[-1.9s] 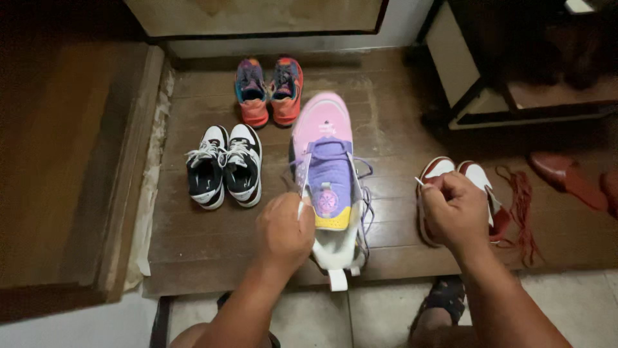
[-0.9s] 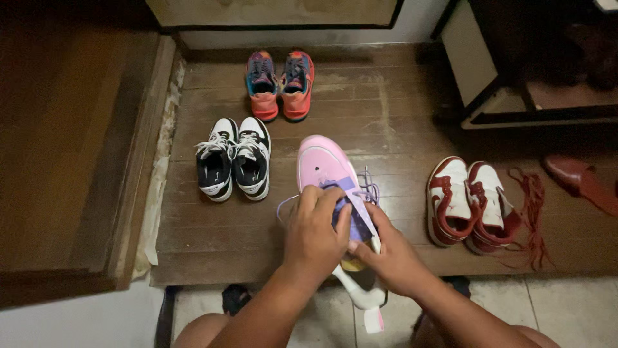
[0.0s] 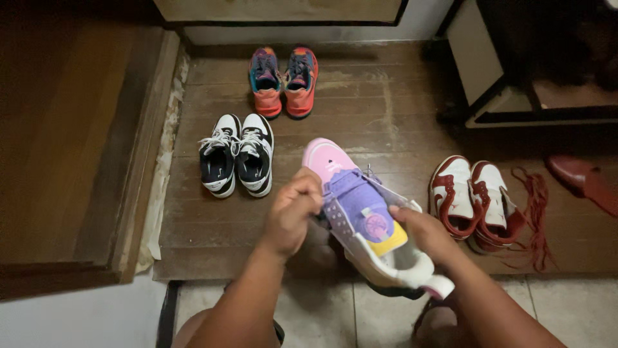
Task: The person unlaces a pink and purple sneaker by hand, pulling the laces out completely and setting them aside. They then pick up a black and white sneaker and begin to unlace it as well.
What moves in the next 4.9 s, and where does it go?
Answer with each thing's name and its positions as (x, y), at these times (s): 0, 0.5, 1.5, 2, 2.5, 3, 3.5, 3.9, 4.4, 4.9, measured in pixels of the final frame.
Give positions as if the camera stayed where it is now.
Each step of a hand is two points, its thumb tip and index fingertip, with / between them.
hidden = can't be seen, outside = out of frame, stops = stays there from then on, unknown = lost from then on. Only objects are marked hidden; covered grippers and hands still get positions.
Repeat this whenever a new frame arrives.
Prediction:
pink and purple sneaker: (362, 215) (349, 215) (345, 208) (393, 180) (348, 200) (342, 211) (344, 208) (366, 195) (357, 198) (339, 191)
purple shoelace: (338, 188) (351, 192) (342, 184) (344, 190) (344, 176) (345, 187) (332, 199) (317, 203) (334, 185) (330, 171)
left hand: (325, 200)/(320, 204) (352, 208)/(342, 206) (349, 199)/(343, 192) (302, 206)/(300, 208) (351, 203)/(343, 191) (342, 198)/(334, 198) (355, 254)/(346, 253) (261, 173)/(255, 184) (360, 216)/(341, 221) (325, 207)/(321, 213)
right hand: (391, 209)/(376, 214) (366, 240)/(375, 203) (361, 231)/(370, 201) (412, 191)/(406, 181) (363, 224)/(370, 196) (359, 235)/(362, 209) (373, 211)/(366, 208) (394, 202)/(386, 189) (380, 221)/(383, 197) (370, 207)/(373, 185)

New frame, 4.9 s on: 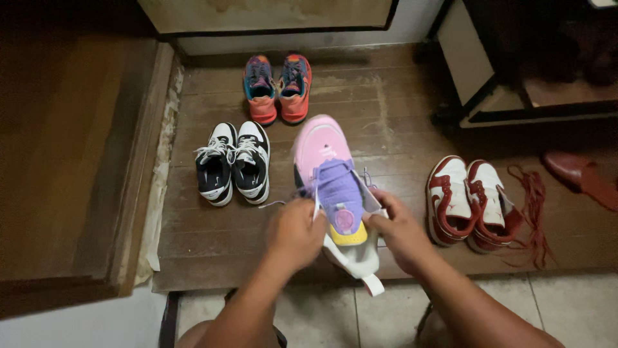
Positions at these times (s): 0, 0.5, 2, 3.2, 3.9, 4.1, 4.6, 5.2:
pink and purple sneaker: (336, 196) (369, 225) (369, 230) (359, 228) (343, 216) (359, 229) (353, 237) (365, 228)
purple shoelace: (326, 177) (347, 210) (350, 217) (339, 213) (350, 199) (342, 210) (358, 213) (349, 215)
left hand: (322, 213)/(318, 219) (353, 236)/(348, 238) (361, 242)/(356, 245) (350, 236)/(345, 241) (326, 221)/(322, 226) (347, 234)/(342, 240) (333, 229)/(325, 236) (356, 241)/(351, 245)
right hand: (368, 212)/(370, 189) (367, 217)/(372, 208) (362, 225)/(373, 221) (356, 220)/(359, 211) (380, 210)/(386, 198) (356, 223)/(360, 212) (390, 225)/(392, 228) (362, 224)/(366, 217)

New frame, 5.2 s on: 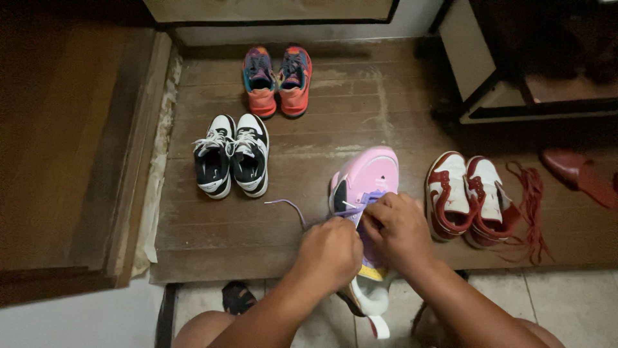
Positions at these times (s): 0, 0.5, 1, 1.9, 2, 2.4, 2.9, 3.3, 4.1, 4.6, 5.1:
pink and purple sneaker: (365, 222) (363, 219) (349, 212) (364, 256) (359, 262) (282, 261) (273, 213) (326, 237) (335, 248) (298, 233) (313, 226)
purple shoelace: (350, 209) (341, 213) (401, 211) (414, 207) (429, 206) (450, 230) (375, 203) (369, 219) (374, 229) (459, 216) (444, 197)
left hand: (356, 235)/(350, 239) (359, 237)/(354, 239) (327, 220)/(324, 223) (338, 265)/(332, 263) (327, 270)/(323, 266) (249, 257)/(245, 256) (254, 227)/(247, 228) (299, 246)/(290, 249) (305, 256)/(301, 257) (280, 240)/(277, 235) (299, 231)/(298, 227)
right hand: (363, 218)/(366, 211) (364, 224)/(368, 219) (424, 185)/(440, 167) (430, 183)/(435, 179) (473, 167)/(479, 168) (591, 175)/(594, 179) (462, 187)/(470, 165) (363, 217)/(368, 212) (370, 220)/(373, 211) (475, 185)/(481, 184) (485, 179)/(483, 175)

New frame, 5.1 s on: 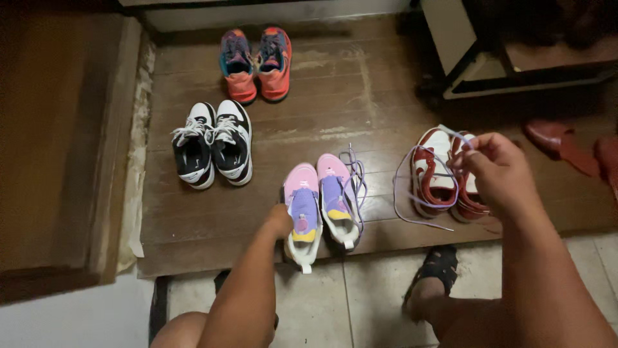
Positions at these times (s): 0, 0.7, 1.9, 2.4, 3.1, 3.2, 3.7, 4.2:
purple shoelace: (425, 174) (414, 174) (423, 134) (423, 134) (394, 161) (390, 178) (403, 180) (382, 186)
left hand: (289, 219)/(288, 215) (297, 206)/(291, 207) (342, 207)/(334, 207) (327, 205)/(321, 206) (306, 161)/(308, 158) (297, 159)/(297, 158) (307, 162)/(307, 162) (352, 174)/(352, 160)
right hand: (468, 154)/(465, 151) (430, 162)/(431, 168) (357, 153)/(365, 158) (351, 153)/(357, 156) (381, 83)/(383, 85) (370, 125)/(370, 136) (336, 168)/(341, 163) (360, 140)/(362, 153)

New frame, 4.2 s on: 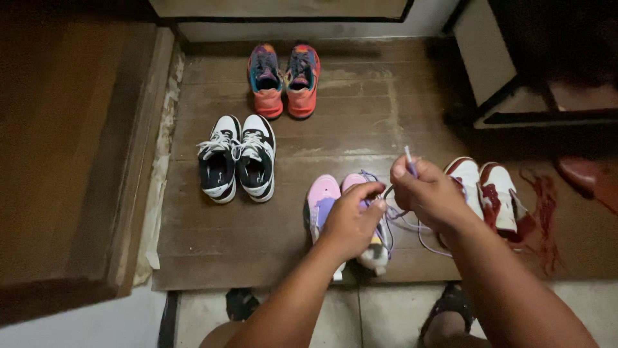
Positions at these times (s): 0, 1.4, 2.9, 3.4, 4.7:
purple shoelace: (410, 215) (453, 218) (456, 247) (560, 151) outside
purple shoelace: (384, 203) (393, 205) (446, 250) (552, 156) outside
left hand: (383, 202)/(383, 186) (392, 204)/(397, 200) (489, 187)/(465, 193) (532, 181)/(523, 174) (369, 229)/(349, 239)
right hand: (393, 166)/(393, 180) (393, 197)/(369, 190) (458, 226)/(447, 172) outside/(582, 147) outside

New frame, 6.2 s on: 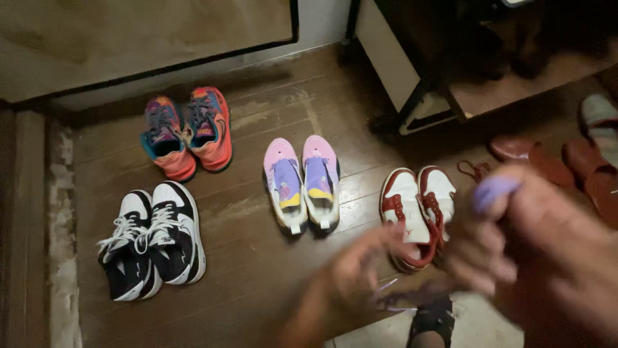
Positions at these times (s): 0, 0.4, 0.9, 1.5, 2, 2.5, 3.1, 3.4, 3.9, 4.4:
purple shoelace: (454, 251) (420, 181) (362, 171) (325, 186) stops
purple shoelace: (452, 254) (419, 186) (361, 176) (325, 189) stops
black and white sneaker: (127, 246) (127, 246) (127, 246) (127, 246) (127, 246) (115, 229) (143, 222) (179, 246) outside (188, 346)
black and white sneaker: (175, 233) (175, 233) (175, 233) (175, 233) (175, 233) (165, 222) (188, 218) (237, 245) (295, 325) (299, 319)
left hand: (375, 262)/(397, 228) (399, 282)/(401, 283) (365, 204)/(359, 206) (333, 258)/(321, 243) (188, 235)/(179, 234) (161, 235)/(139, 239) (187, 239)/(177, 234) (227, 272)/(222, 255) outside outside
right hand: (540, 203)/(505, 223) (475, 64)/(457, 72) (372, 104)/(374, 96) (337, 242)/(331, 238) outside/(287, 335) outside outside/(310, 331) (286, 324)/(303, 256) outside/(321, 296) outside/(330, 289)

